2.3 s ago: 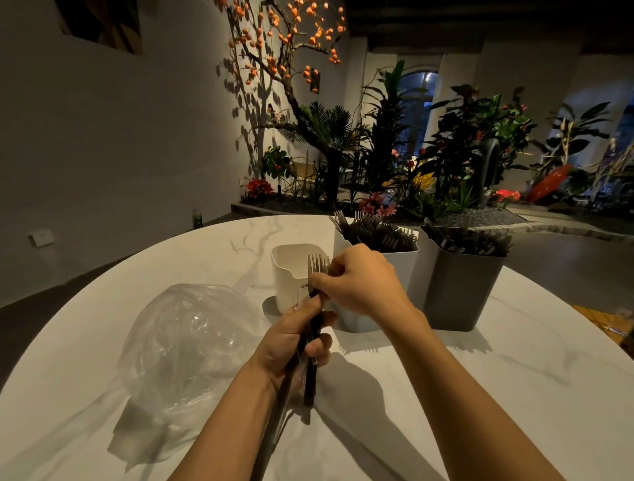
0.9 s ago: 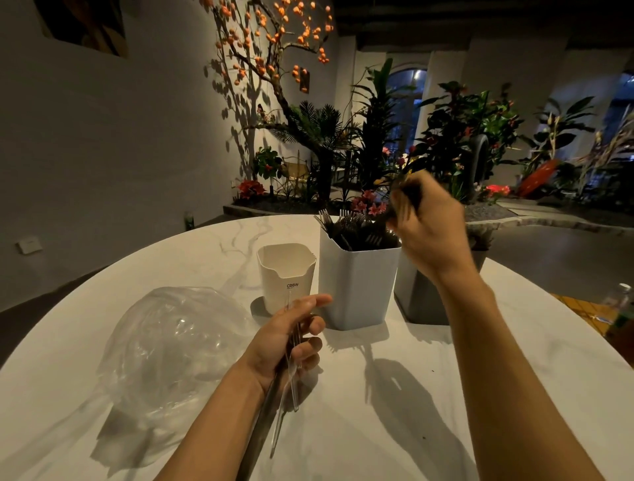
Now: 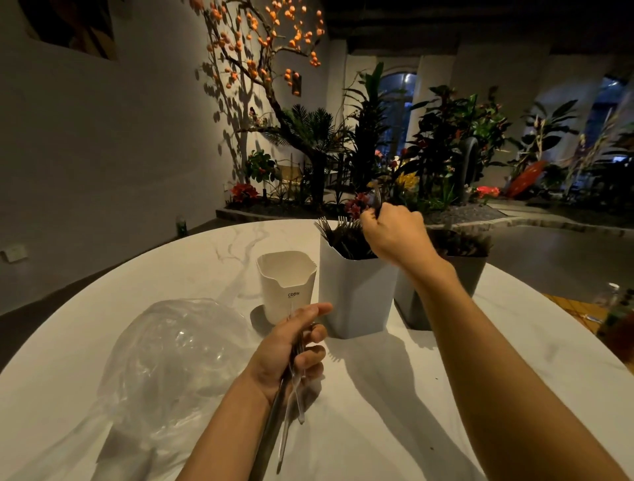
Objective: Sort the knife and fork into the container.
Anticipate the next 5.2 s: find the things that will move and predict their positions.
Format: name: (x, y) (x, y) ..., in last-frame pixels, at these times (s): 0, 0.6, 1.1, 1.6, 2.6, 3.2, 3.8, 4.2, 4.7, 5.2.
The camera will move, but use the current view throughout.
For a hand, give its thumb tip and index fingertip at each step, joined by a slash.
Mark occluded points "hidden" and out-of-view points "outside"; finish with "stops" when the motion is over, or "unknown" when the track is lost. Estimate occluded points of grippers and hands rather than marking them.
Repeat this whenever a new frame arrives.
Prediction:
dark plastic knife: (270, 428) (269, 429) (270, 429) (285, 442) (337, 327) (320, 309) (303, 316) (299, 318) (314, 335) (301, 322)
clear plastic spoon: (298, 389) (297, 388) (300, 389) (289, 363) (355, 281) (328, 291) (324, 236) hidden hidden hidden
clear plastic spoon: (285, 431) (285, 431) (286, 425) (286, 398) (287, 352) (305, 379) (300, 359) hidden hidden hidden
left hand: (318, 307)/(334, 309) (317, 306)/(331, 306) (310, 294)/(315, 308) (258, 291)/(277, 305) (274, 297)/(278, 312) (310, 296)/(325, 292) (295, 299)/(306, 295) (289, 299)/(300, 306) (298, 308)/(297, 317) (290, 301)/(304, 303)
right hand: (369, 213)/(376, 228) (350, 214)/(362, 241) (301, 258)/(310, 271) (270, 409)/(296, 388) (369, 319)/(364, 333) (332, 304)/(332, 324) (315, 243)/(311, 216) (283, 261)/(278, 259) (276, 283)/(267, 288) (303, 248)/(295, 252)

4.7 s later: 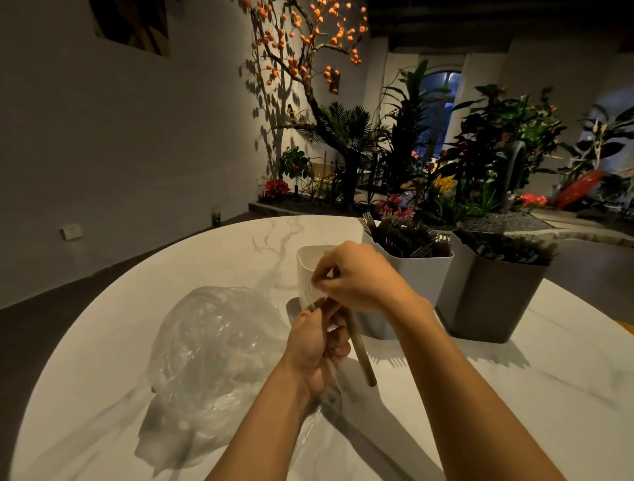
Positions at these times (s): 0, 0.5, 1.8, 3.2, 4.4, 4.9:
dark plastic knife: (354, 332) (340, 318) (329, 308) (277, 304) (348, 308) (474, 218)
clear plastic bag: (216, 359) (216, 359) (216, 359) (216, 359) (216, 359) (231, 366)
left hand: (338, 303)/(337, 312) (330, 296)/(344, 298) (328, 299)/(326, 296) (293, 292)/(327, 287) (341, 284)/(356, 278) (453, 260)/(427, 233)
right hand: (318, 276)/(308, 280) (346, 242)/(337, 247) (347, 297)/(335, 292) (310, 336)/(308, 324) (308, 274)/(307, 266) (497, 171)/(496, 175)

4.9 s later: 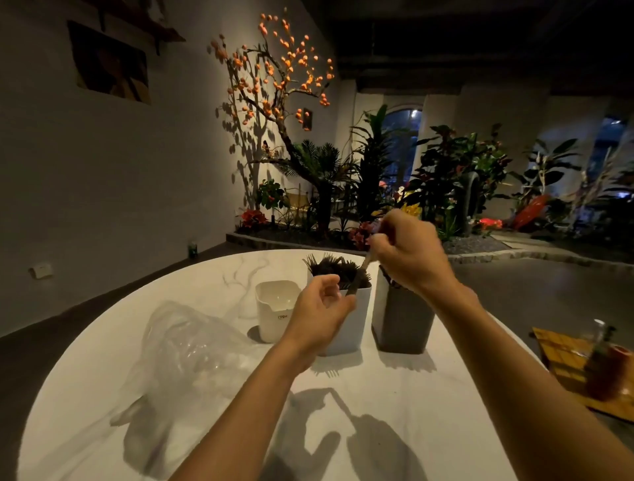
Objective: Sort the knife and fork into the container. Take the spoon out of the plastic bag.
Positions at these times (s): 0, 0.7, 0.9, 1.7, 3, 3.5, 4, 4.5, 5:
clear plastic bag: (193, 375) (189, 372) (187, 374) (194, 412) (196, 374) (203, 370) stops
left hand: (354, 292)/(341, 272) (286, 268)/(295, 265) (279, 268)/(286, 265) (205, 364)/(203, 377) (195, 356)/(193, 354) (184, 340)/(195, 334) (184, 344)/(195, 346) (192, 347)/(199, 343) (187, 354)/(206, 353)
right hand: (375, 232)/(376, 234) (405, 285)/(408, 257) (336, 298)/(323, 289) (232, 371)/(211, 361) (226, 331)/(230, 313) (195, 369)/(222, 344) (186, 352)/(213, 330) (187, 363)/(223, 323) (191, 357)/(223, 329)

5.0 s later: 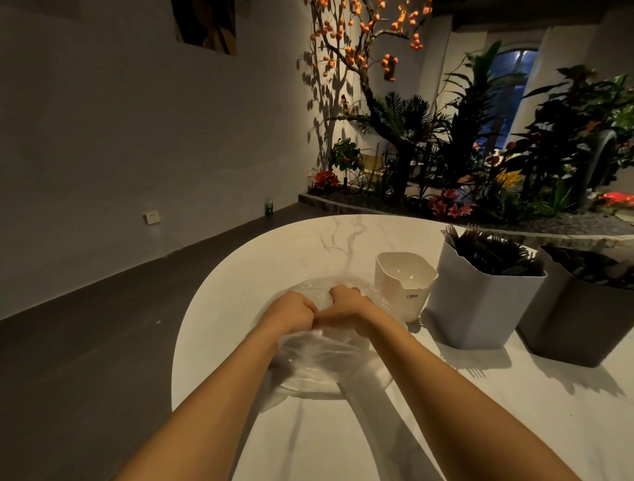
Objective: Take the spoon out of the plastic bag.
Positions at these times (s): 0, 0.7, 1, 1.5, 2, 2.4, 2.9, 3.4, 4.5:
clear plastic bag: (322, 342) (318, 333) (312, 336) (312, 340) (318, 339) (312, 335) (326, 334) (296, 320) (296, 320)
bunch of clear plastic spoons: hidden (317, 308) (318, 305) (318, 302) (331, 295) (351, 278) (376, 255) (406, 250) (404, 262)
left hand: (304, 322)/(321, 324) (297, 305)/(301, 278) (299, 298)/(309, 284) (307, 300)/(312, 297) (312, 305)/(310, 303) (307, 301)/(302, 298) (300, 304)/(302, 300) (403, 221)/(424, 251) (402, 260)/(424, 273)
right hand: (309, 326)/(334, 300) (335, 317)/(328, 313) (340, 333)/(318, 309) (309, 319)/(311, 318) (325, 322)/(323, 312) (328, 304)/(332, 285) (339, 266)/(345, 258) (379, 260)/(376, 249) (387, 271)/(411, 218)

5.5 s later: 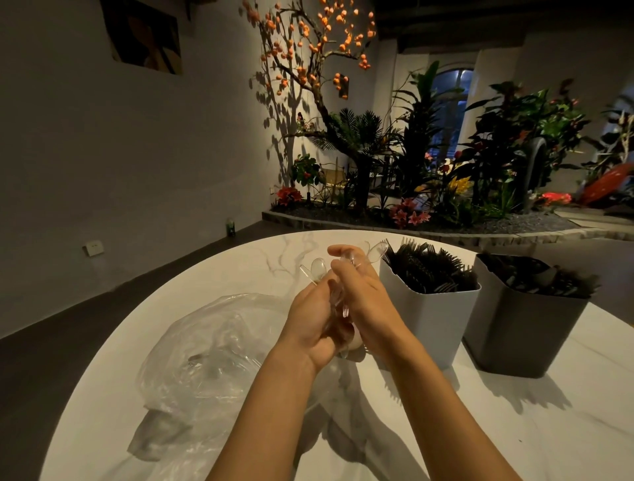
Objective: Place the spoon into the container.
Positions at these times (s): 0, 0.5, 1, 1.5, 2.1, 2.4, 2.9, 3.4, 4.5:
bunch of clear plastic spoons: (335, 288) (318, 279) (295, 274) (295, 275) (293, 273) (286, 272) (279, 272) (282, 271) (289, 278)
clear plastic spoon: hidden (388, 239) (369, 231) hidden hidden hidden hidden hidden hidden
clear plastic spoon: hidden hidden hidden hidden (310, 269) (329, 252) (305, 288) (338, 267) (331, 271)
left hand: (341, 271)/(358, 279) (320, 270)/(333, 280) (299, 263)/(311, 284) (304, 268)/(314, 278) (303, 265)/(313, 273) (299, 270)/(309, 275) (289, 270)/(299, 276) (295, 272)/(301, 276) (302, 285)/(306, 288)
right hand: (333, 261)/(323, 250) (376, 231)/(373, 210) (331, 233)/(338, 224) (324, 255)/(325, 254) (307, 263)/(311, 269) (356, 231)/(356, 240) (302, 297)/(309, 298) (336, 274)/(330, 245) (342, 263)/(328, 257)

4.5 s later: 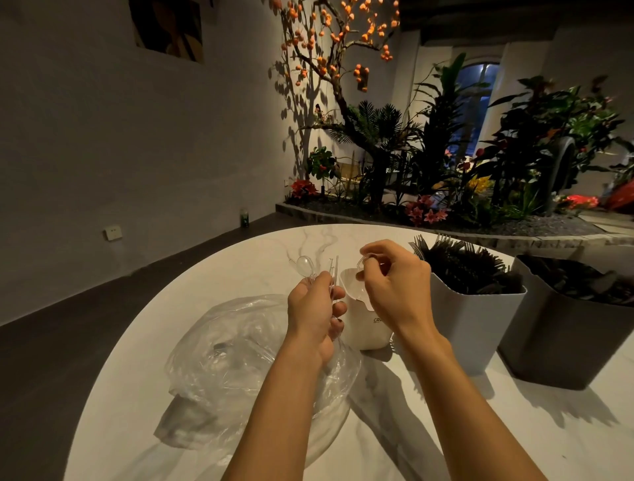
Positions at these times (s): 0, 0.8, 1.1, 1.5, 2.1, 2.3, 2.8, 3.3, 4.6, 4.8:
bunch of clear plastic spoons: (317, 271) (322, 268) (329, 272) (308, 273) (313, 260) (310, 258) (296, 257) (319, 257) (321, 270) (324, 270)
clear plastic spoon: hidden (349, 276) (348, 282) (362, 249) (347, 272) (342, 267) (334, 275) (342, 289) (363, 270) (359, 279)
left hand: (330, 279)/(334, 283) (342, 270)/(350, 278) (344, 264)/(358, 276) (321, 265)/(329, 275) (310, 248)/(337, 286) (308, 248)/(334, 265) (306, 251)/(320, 270) (329, 251)/(338, 274) (337, 266)/(339, 285) (340, 263)/(343, 282)
right hand: (374, 258)/(360, 251) (342, 262)/(351, 250) (356, 266)/(355, 270) (382, 236)/(377, 235) (364, 265)/(355, 266) (357, 263)/(349, 258) (349, 272)/(338, 279) (338, 293)/(355, 307) (360, 281)/(370, 303) (354, 287)/(375, 307)

